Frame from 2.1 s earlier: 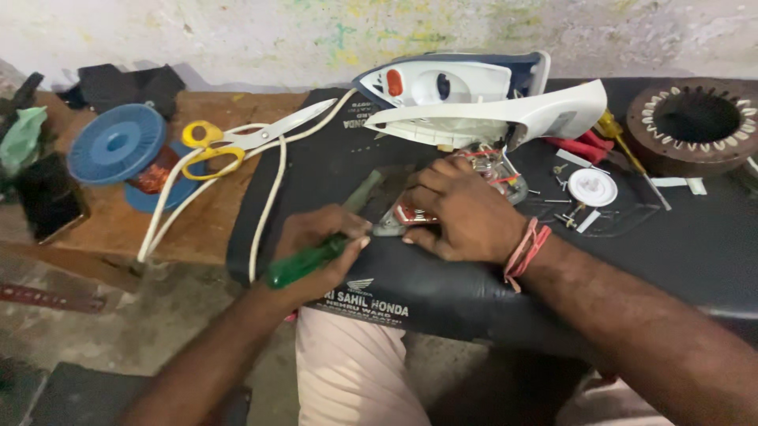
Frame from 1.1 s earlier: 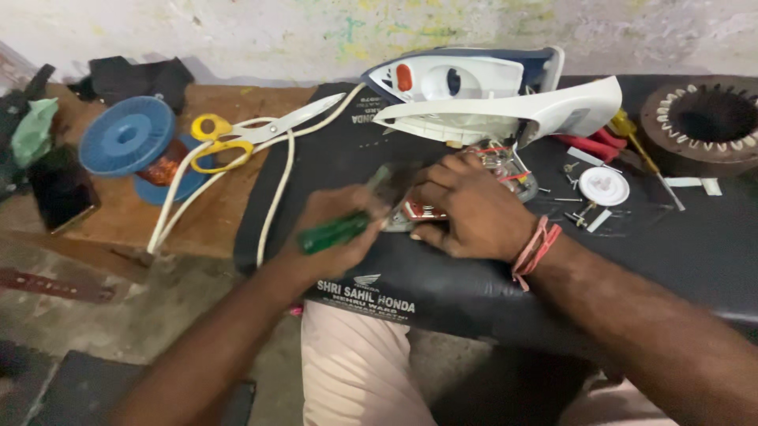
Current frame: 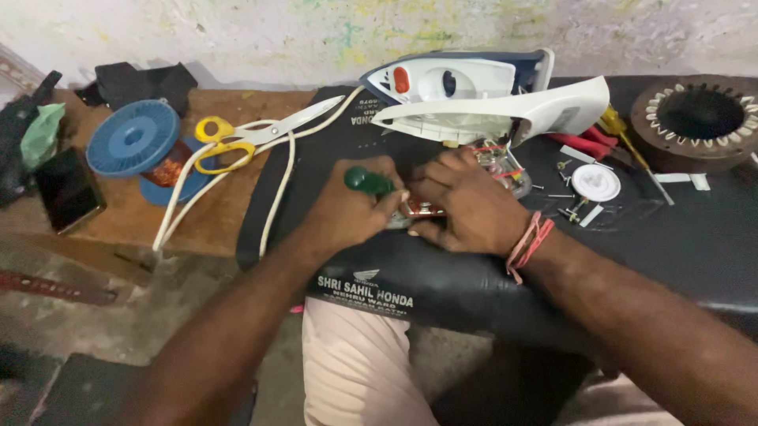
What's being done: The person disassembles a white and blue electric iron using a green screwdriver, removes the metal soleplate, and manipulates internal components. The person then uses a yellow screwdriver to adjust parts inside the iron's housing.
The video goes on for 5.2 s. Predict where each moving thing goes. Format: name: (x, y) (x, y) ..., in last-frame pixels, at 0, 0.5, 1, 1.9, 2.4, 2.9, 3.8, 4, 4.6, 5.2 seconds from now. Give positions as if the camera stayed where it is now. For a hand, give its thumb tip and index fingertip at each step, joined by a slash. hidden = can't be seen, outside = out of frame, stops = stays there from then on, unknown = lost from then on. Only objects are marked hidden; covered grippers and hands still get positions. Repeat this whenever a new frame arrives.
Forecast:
green-handled screwdriver: (377, 186) (552, 120) (571, 137) (527, 200) (552, 181) (538, 184) (473, 226) (463, 216) (472, 207) (440, 231)
left hand: (403, 194)/(395, 188) (462, 157)/(451, 149) (438, 171)/(427, 153) (439, 208)/(438, 160) (436, 194)/(436, 162) (436, 199)/(436, 166) (438, 195)/(438, 160) (432, 200)/(436, 160) (437, 191)/(437, 158) (443, 189)/(437, 161)
right hand: (416, 234)/(411, 196) (494, 144)/(498, 128) (501, 191)/(502, 185) (499, 226)/(486, 217) (505, 217)/(493, 208) (492, 221)/(477, 213) (439, 239)/(438, 227) (445, 238)/(433, 227) (447, 234)/(430, 226) (409, 242)/(404, 229)

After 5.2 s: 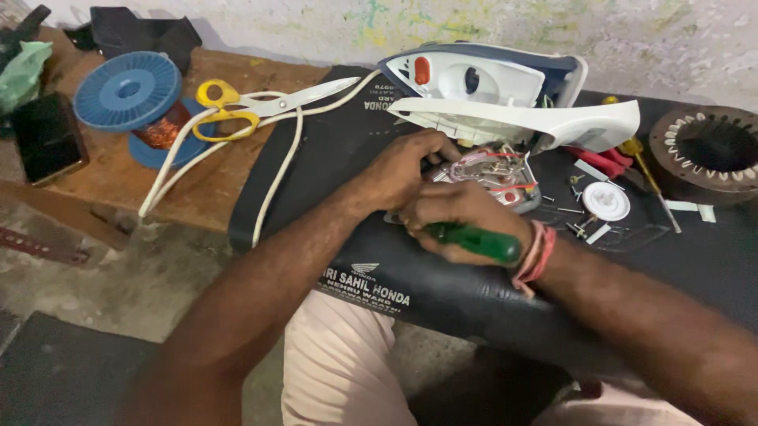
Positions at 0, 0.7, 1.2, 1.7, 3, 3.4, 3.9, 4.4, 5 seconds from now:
green-handled screwdriver: (456, 235) (481, 227) (469, 225) (466, 231) (488, 229) (514, 226) (554, 223) (589, 211) (598, 204)
right hand: (424, 243)/(417, 229) (446, 242)/(439, 231) (442, 237)/(435, 228) (435, 243)/(428, 233) (457, 246)/(449, 237) (480, 245)/(471, 235) (511, 237)/(500, 229) (527, 229)/(522, 221) (528, 227)/(522, 217)

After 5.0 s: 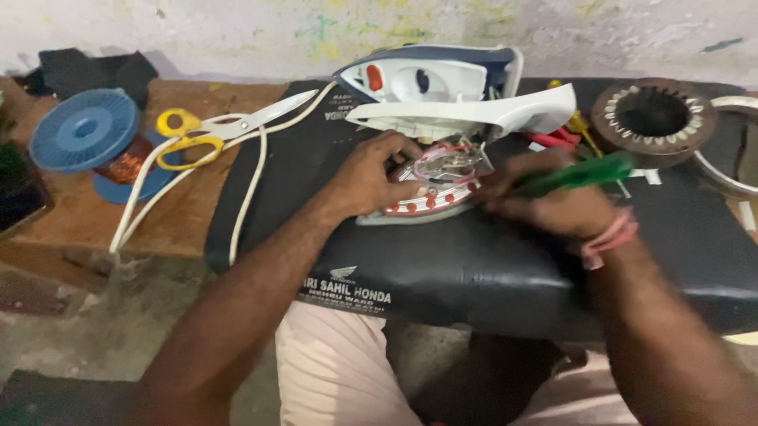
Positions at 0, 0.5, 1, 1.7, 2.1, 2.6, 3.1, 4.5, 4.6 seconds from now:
green-handled screwdriver: (551, 181) (583, 154) (477, 114) (297, 173) (305, 197) (333, 195) (333, 221) (313, 230) (329, 220)
left hand: (420, 191)/(417, 159) (424, 185)/(417, 163) (413, 167)/(399, 128) (353, 181)/(357, 180) (352, 211)/(348, 206) (362, 208)/(360, 203) (367, 213)/(365, 210) (361, 216)/(361, 208) (365, 210)/(368, 199)
right hand: (491, 212)/(484, 204) (502, 168)/(497, 169) (413, 130)/(421, 136) (397, 230)/(382, 174) (400, 233)/(382, 187) (400, 232)/(385, 189) (400, 230)/(386, 189) (403, 231)/(376, 165) (401, 231)/(376, 167)

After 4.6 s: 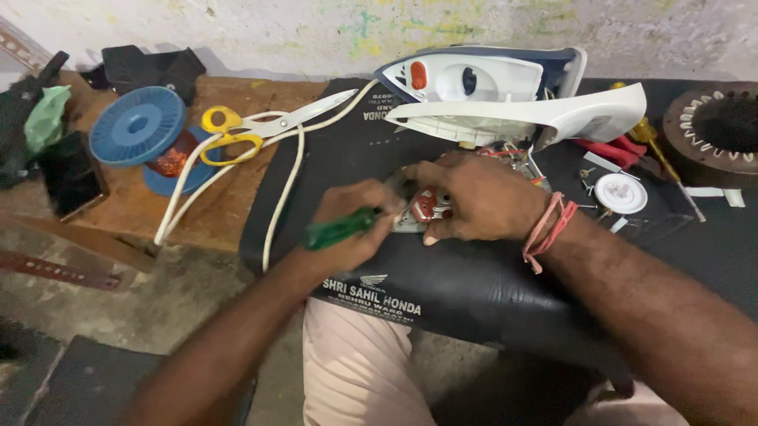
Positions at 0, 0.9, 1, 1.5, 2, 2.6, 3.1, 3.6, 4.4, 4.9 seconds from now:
green-handled screwdriver: (353, 225) (347, 214) (372, 201) (364, 190) (369, 169) (358, 169) (333, 177) (338, 176) (337, 181) (345, 179)
left hand: (391, 215)/(394, 205) (387, 213)/(387, 210) (403, 200)/(403, 194) (403, 202)/(397, 196) (393, 212)/(388, 207) (390, 210)/(383, 207) (388, 204)/(378, 206) (395, 211)/(387, 211) (396, 211)/(381, 215) (402, 210)/(394, 216)

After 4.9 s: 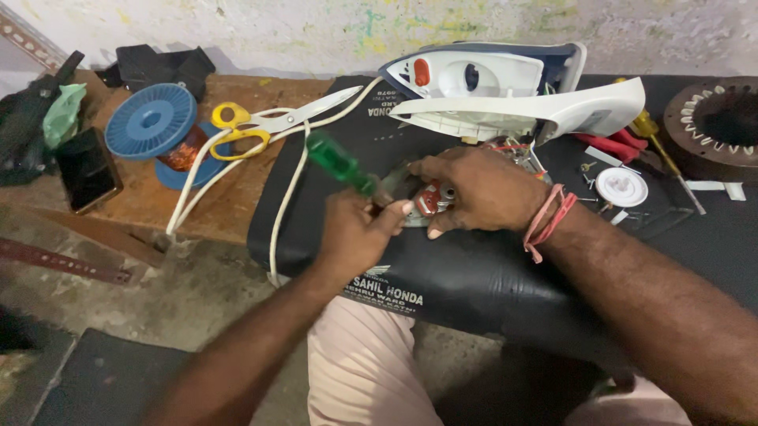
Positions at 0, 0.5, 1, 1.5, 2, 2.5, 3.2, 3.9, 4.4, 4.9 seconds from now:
green-handled screwdriver: (353, 175) (355, 200) (349, 209) (389, 90) (555, 118) (623, 204) (670, 196) (559, 235) (581, 234) (612, 222)
left hand: (408, 206)/(401, 211) (405, 213)/(389, 214) (402, 203)/(391, 201) (416, 137)/(406, 127) (443, 160)/(428, 131) (463, 224)/(474, 153) stops
right hand: (433, 237)/(413, 167) (434, 235)/(414, 167) (434, 228)/(417, 162) (459, 141)/(462, 103) (478, 136)/(482, 134) (560, 207)/(557, 192) (600, 196)/(610, 189) (521, 243)/(520, 230) (532, 239)/(528, 225) (546, 227)/(546, 214)

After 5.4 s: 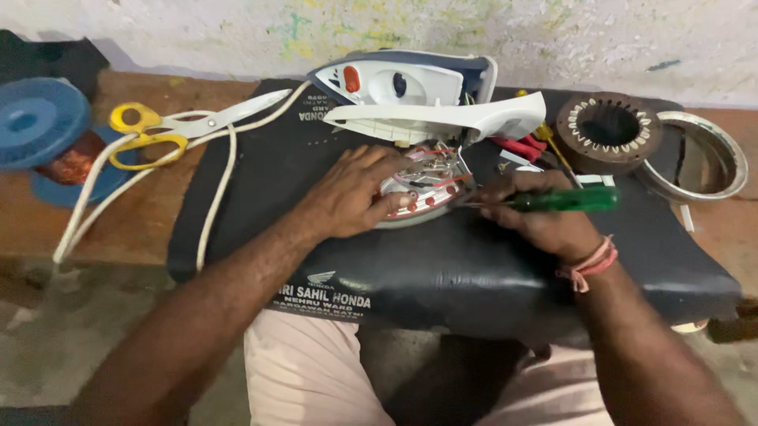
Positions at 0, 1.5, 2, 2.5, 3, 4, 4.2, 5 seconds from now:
green-handled screwdriver: (539, 202) (472, 215) (431, 228) (405, 233) (410, 227) (453, 227) (440, 231) (510, 191)
left hand: (405, 204)/(410, 166) (389, 201)/(401, 169) (391, 200)/(402, 168) (393, 197)/(404, 165) (389, 199)/(403, 167) (392, 200)/(402, 169) (394, 201)/(404, 169) (428, 222)/(420, 196)
right hand: (478, 216)/(478, 205) (429, 234)/(424, 227) (393, 241)/(387, 230) (373, 244)/(372, 234) (377, 242)/(371, 234) (415, 239)/(401, 228) (401, 242)/(393, 229) (477, 190)/(464, 190)

